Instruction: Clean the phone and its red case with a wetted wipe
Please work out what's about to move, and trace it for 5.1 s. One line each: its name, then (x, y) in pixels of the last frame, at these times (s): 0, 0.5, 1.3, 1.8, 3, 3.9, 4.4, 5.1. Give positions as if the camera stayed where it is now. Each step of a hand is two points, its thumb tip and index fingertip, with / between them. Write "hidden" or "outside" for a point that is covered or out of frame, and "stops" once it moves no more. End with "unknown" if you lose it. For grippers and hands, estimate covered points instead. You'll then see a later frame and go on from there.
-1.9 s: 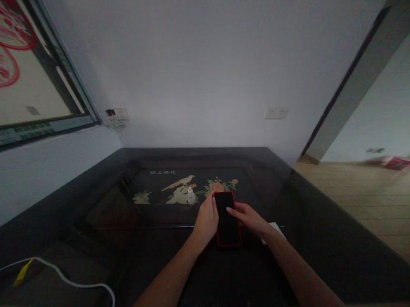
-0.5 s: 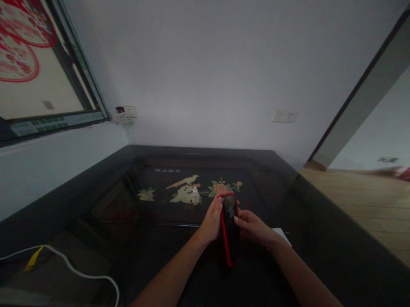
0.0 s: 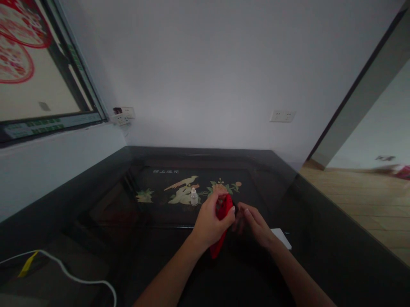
black smartphone: (229, 227) (232, 229) (234, 231) (232, 235) (243, 221) (240, 226) stops
red phone case: (222, 225) (224, 222) (228, 217) (226, 219) (218, 229) (218, 231) (215, 230) (214, 228)
left hand: (232, 209)/(230, 196) (234, 211)/(227, 198) (238, 214)/(227, 196) (235, 213)/(225, 199) (218, 195)/(226, 203) (225, 217)/(222, 206) (222, 215)/(220, 203) (247, 251)/(233, 194)
right hand: (242, 209)/(234, 218) (239, 207)/(229, 213) (238, 208)/(228, 214) (231, 211)/(223, 209) (247, 196)/(243, 199) (244, 198)/(242, 200) (243, 198)/(241, 203) (241, 199)/(236, 203)

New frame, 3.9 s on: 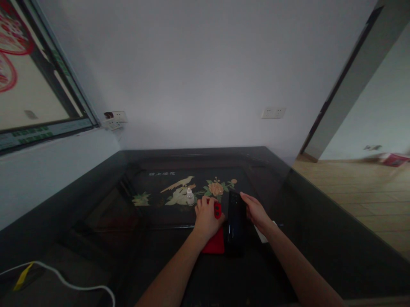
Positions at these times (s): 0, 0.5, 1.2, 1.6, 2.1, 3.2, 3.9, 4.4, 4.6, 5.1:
black smartphone: (236, 222) (234, 223) (235, 222) (243, 229) (246, 227) (242, 228) (240, 230) (234, 230) stops
left hand: (221, 214)/(218, 204) (219, 212)/(216, 201) (241, 244)/(227, 191) (251, 276)/(233, 193) (256, 269)/(245, 197) (245, 259)/(244, 208) (245, 259)/(243, 208) (243, 262)/(242, 206) (242, 232)/(237, 203) (197, 197)/(188, 188)
right hand: (239, 194)/(237, 196) (237, 195)/(236, 199) (236, 196)/(230, 199) (232, 196)/(233, 210) (233, 199)/(231, 201) (250, 186)/(243, 193) (245, 189)/(240, 196) (245, 190)/(239, 197) (244, 190)/(241, 200) (241, 208)/(247, 213)

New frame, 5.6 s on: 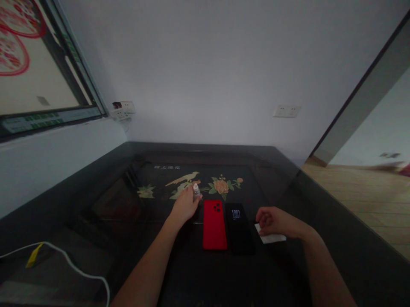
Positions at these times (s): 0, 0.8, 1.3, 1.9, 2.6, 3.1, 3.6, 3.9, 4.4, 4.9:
small clear bottle: (196, 194) (224, 216) (225, 216) (224, 215) (224, 214) (224, 215) (223, 215) (223, 213) (212, 196) (195, 192)
white dropper cap: (195, 186) (238, 211) (238, 209) (237, 208) (236, 208) (238, 207) (237, 207) (241, 203) (256, 190) (263, 190)
left hand: (200, 195)/(198, 191) (232, 224)/(227, 216) (233, 221)/(225, 216) (231, 219)/(225, 215) (232, 220)/(226, 216) (232, 220)/(225, 215) (232, 220)/(225, 215) (231, 219)/(224, 214) (218, 198)/(214, 195) (201, 193)/(196, 191)
right hand: (260, 234)/(258, 224) (233, 209)/(231, 210) (233, 209)/(234, 210) (234, 208)/(232, 209) (237, 213)/(237, 211) (235, 206)/(234, 210) (233, 209)/(233, 212) (238, 206)/(234, 203) (256, 190)/(251, 189) (263, 188)/(258, 187)

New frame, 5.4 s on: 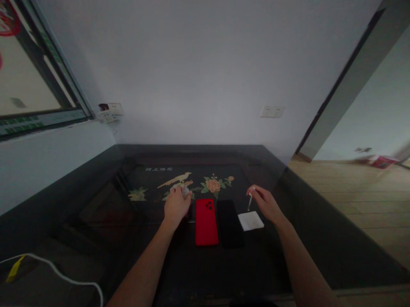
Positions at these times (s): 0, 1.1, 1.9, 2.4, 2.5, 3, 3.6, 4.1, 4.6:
small clear bottle: (184, 193) hidden (185, 193) (203, 194) (204, 195) (211, 198) (216, 206) stops
white dropper cap: (252, 193) (245, 190) (235, 192) (236, 192) (235, 192) (231, 197) (228, 204) stops
left hand: (189, 192)/(184, 192) (200, 190)/(197, 183) (189, 196)/(183, 194) (204, 197)/(205, 191) (204, 197)/(206, 191) (209, 202)/(212, 196) (218, 212)/(219, 203) stops
right hand: (250, 189)/(248, 196) (243, 187)/(239, 189) (235, 192)/(232, 191) (236, 191)/(234, 190) (236, 191)/(233, 190) (229, 197)/(227, 196) (229, 197)/(229, 212) (226, 202)/(227, 205) (226, 204)/(225, 200)

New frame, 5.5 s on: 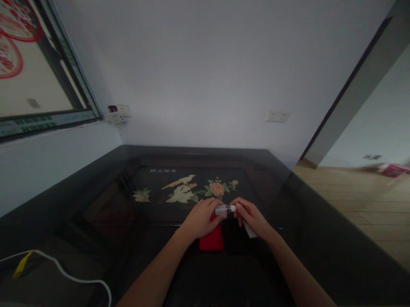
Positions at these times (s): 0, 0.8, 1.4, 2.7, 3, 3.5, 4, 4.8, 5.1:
red phone case: (211, 229) (211, 229) (211, 229) (210, 226) (211, 223) (215, 221) stops
small clear bottle: (222, 210) (221, 207) (190, 191) stops
white dropper cap: (233, 208) (233, 206) (190, 183) stops
white folded wipe: (252, 231) (252, 231) (252, 231) (258, 229) (253, 219) (234, 202) (217, 221) (228, 202) (217, 238)
left hand: (225, 217)/(225, 208) (224, 213)/(223, 204) (193, 191)/(188, 187) (204, 209)/(199, 211) (203, 206)/(200, 208) (210, 201)/(211, 195) stops
right hand: (235, 205)/(231, 210) (233, 205)/(232, 208) (239, 202)/(239, 208) (253, 229)/(251, 219) (249, 215)/(248, 209) (237, 199)/(237, 198) (220, 223)/(218, 222) (232, 203)/(231, 200) (221, 240)/(218, 234)

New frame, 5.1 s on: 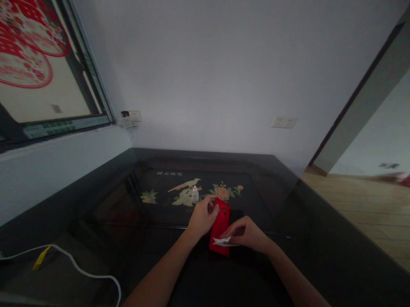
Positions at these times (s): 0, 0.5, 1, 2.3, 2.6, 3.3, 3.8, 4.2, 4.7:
red phone case: (220, 226) (219, 224) (214, 227) (219, 226) (219, 222) (211, 230) stops
white folded wipe: (223, 242) (243, 208) (236, 202) (237, 203) (221, 224) (240, 207) (238, 209) (245, 204) (249, 202)
left hand: (217, 206)/(219, 199) (216, 212)/(220, 204) (221, 203)/(229, 214) (221, 202)/(230, 210) (219, 201)/(228, 209) (220, 213)/(208, 206) (217, 213)/(206, 206) (220, 212)/(207, 204) (241, 220)/(225, 208)
right hand: (226, 245)/(223, 239) (243, 202)/(243, 202) (240, 204)/(238, 201) (242, 204)/(241, 199) (225, 227)/(222, 223) (243, 203)/(242, 200) (241, 204)/(240, 201) (248, 199)/(248, 197) (252, 198)/(253, 198)

